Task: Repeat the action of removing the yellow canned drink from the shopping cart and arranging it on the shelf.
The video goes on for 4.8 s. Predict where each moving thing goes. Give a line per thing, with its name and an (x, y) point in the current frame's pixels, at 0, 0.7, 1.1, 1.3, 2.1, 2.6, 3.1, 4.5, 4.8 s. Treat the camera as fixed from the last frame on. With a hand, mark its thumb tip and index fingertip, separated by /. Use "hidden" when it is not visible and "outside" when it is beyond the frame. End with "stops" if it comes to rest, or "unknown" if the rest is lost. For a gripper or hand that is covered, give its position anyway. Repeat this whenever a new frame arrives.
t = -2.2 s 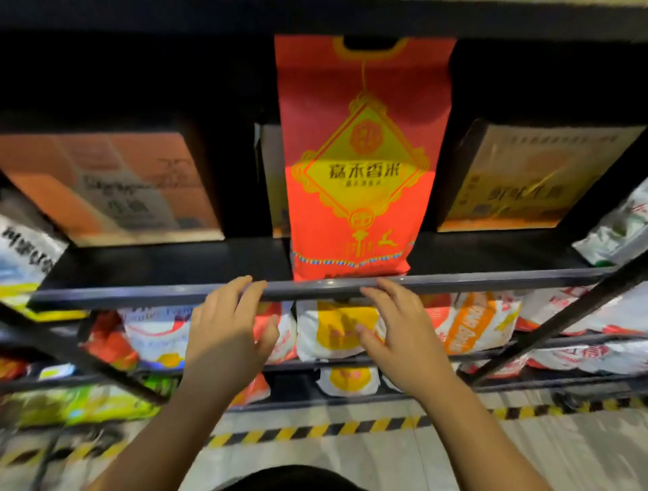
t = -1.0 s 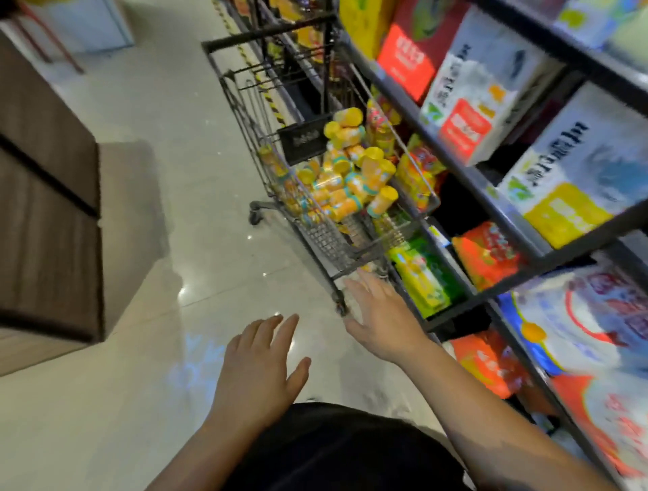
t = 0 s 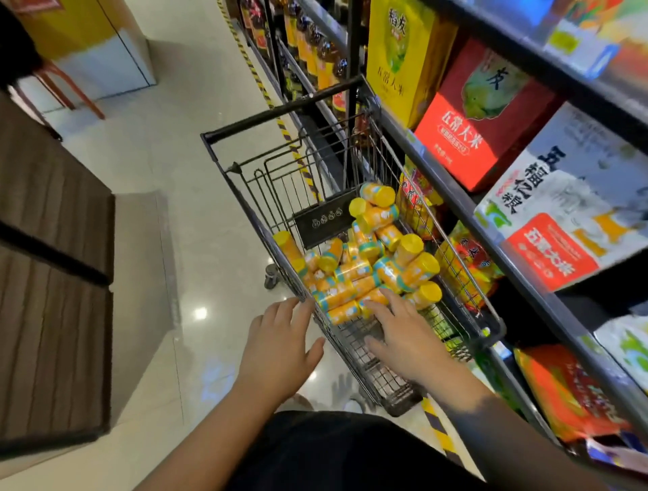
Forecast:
yellow can with teal band: (407, 250) (407, 250) (407, 250) (407, 250) (383, 241) (383, 246) (383, 199) (427, 454) outside
yellow can with teal band: (419, 270) (419, 270) (419, 270) (419, 270) (425, 268) (417, 282) (413, 232) outside outside
left hand: (321, 341)/(306, 311) (343, 232)/(350, 224) (386, 249)/(387, 238) (400, 254)/(398, 241) (383, 265)/(393, 245) (379, 246)/(373, 248) (357, 210)/(377, 212) (365, 487)/(457, 489) outside
right hand: (364, 334)/(367, 296) (374, 260)/(397, 241) (364, 269)/(394, 254) (377, 278)/(398, 271) (415, 258)/(429, 270) (426, 277)/(427, 282) (395, 232)/(402, 228) outside outside

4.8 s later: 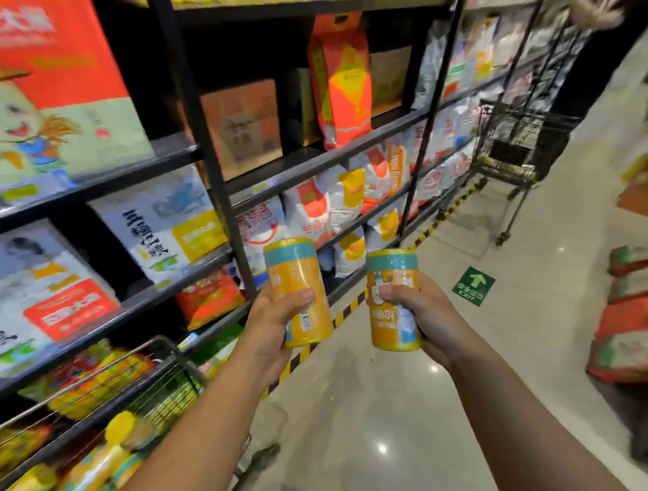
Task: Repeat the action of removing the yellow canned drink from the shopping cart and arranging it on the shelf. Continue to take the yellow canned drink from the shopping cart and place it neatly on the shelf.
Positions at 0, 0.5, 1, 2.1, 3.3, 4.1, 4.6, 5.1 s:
yellow can with teal band: (299, 292) (341, 182) (317, 72) outside outside outside outside outside
yellow can with teal band: (394, 300) (417, 173) (372, 75) outside outside stops
left hand: (316, 299)/(308, 277) (356, 178)/(342, 174) (332, 72)/(317, 64) outside outside outside outside (333, 89)/(317, 86)
right hand: (378, 295)/(375, 276) (405, 163)/(408, 154) (363, 59)/(367, 56) outside outside outside outside (365, 70)/(357, 65)

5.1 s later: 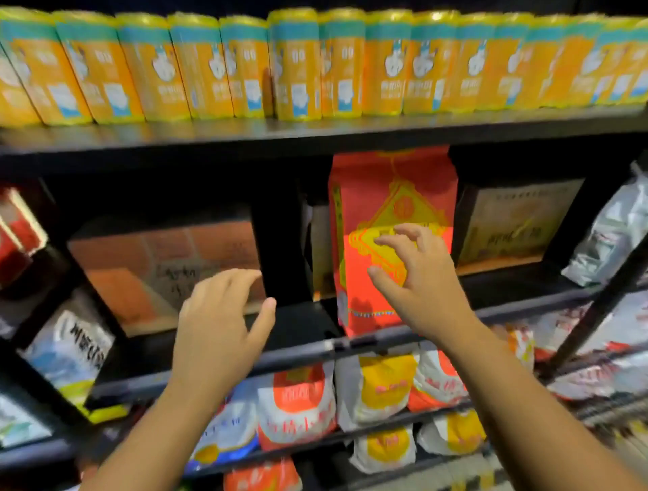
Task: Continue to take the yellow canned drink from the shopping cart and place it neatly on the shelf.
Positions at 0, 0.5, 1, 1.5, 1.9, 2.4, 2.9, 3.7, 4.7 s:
left hand: (267, 300)/(255, 277) outside/(201, 476) outside unknown
right hand: (373, 267)/(375, 244) (299, 483)/(299, 449) outside unknown

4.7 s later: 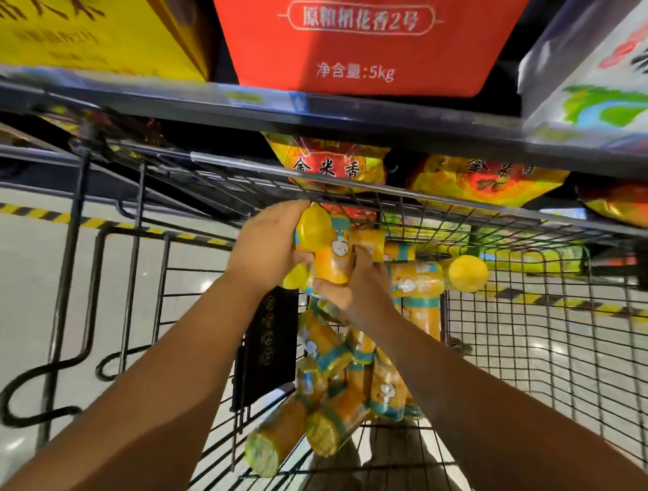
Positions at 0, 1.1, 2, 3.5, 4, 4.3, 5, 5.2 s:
yellow can with teal band: (310, 228) (350, 469) hidden hidden hidden hidden hidden hidden
yellow can with teal band: (334, 253) (549, 484) hidden hidden hidden hidden hidden hidden
left hand: (311, 262)/(303, 205) outside/(323, 407) unknown
right hand: (313, 283)/(351, 250) outside/(515, 447) unknown

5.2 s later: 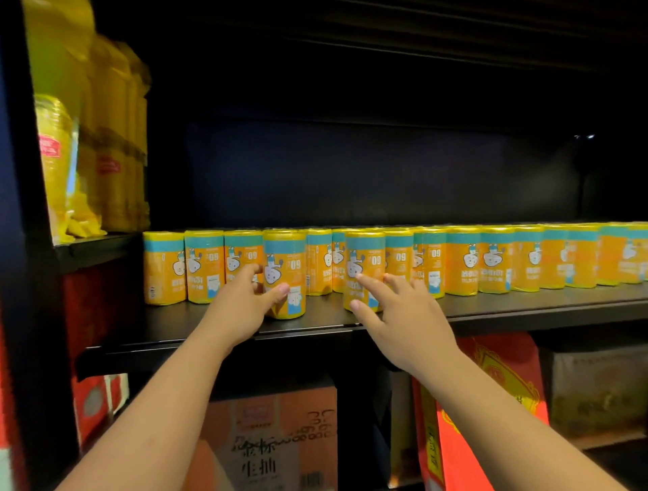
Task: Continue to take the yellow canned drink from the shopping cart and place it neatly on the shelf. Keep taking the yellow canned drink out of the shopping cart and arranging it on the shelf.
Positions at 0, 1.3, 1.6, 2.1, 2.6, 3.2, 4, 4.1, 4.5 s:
yellow can with teal band: (285, 273) (323, 266) (323, 268) (323, 268) hidden hidden hidden hidden hidden
left hand: (287, 279)/(263, 259) (332, 283)/(304, 273) (325, 303)/(292, 299) (295, 478)/(281, 419) outside unknown
right hand: (356, 298)/(360, 269) (371, 283)/(370, 259) (375, 281)/(373, 262) (354, 437)/(352, 406) outside unknown

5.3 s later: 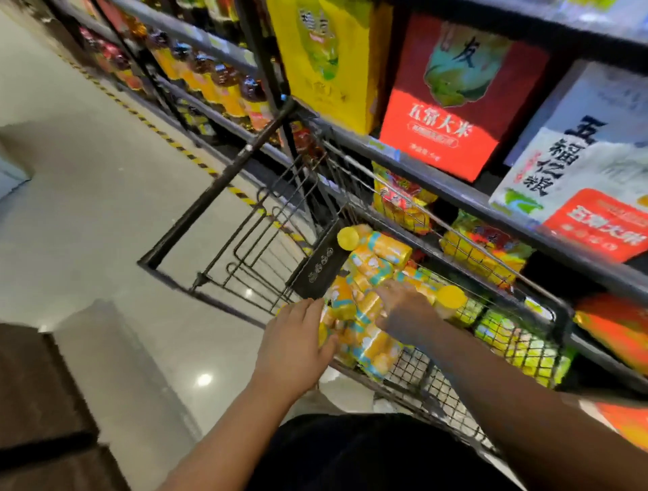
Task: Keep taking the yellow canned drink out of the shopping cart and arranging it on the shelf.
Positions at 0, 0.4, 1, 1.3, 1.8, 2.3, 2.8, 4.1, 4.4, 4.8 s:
yellow can with teal band: (351, 238) (351, 238) (360, 228) (362, 231) (362, 234) (361, 243) (338, 242) outside hidden hidden
yellow can with teal band: (371, 265) (371, 265) (371, 265) (371, 265) (374, 272) (398, 280) (375, 275) outside hidden hidden
left hand: (336, 336)/(320, 306) (326, 268)/(325, 255) (362, 245)/(360, 229) (365, 242)/(356, 225) (361, 245)/(354, 225) (370, 239)/(354, 238) (334, 261)/(349, 240) outside unknown
right hand: (374, 318)/(374, 284) (366, 293)/(381, 269) (374, 295)/(389, 281) (374, 290)/(390, 270) (371, 285)/(390, 267) (399, 283)/(420, 269) (392, 256)/(376, 252) outside unknown

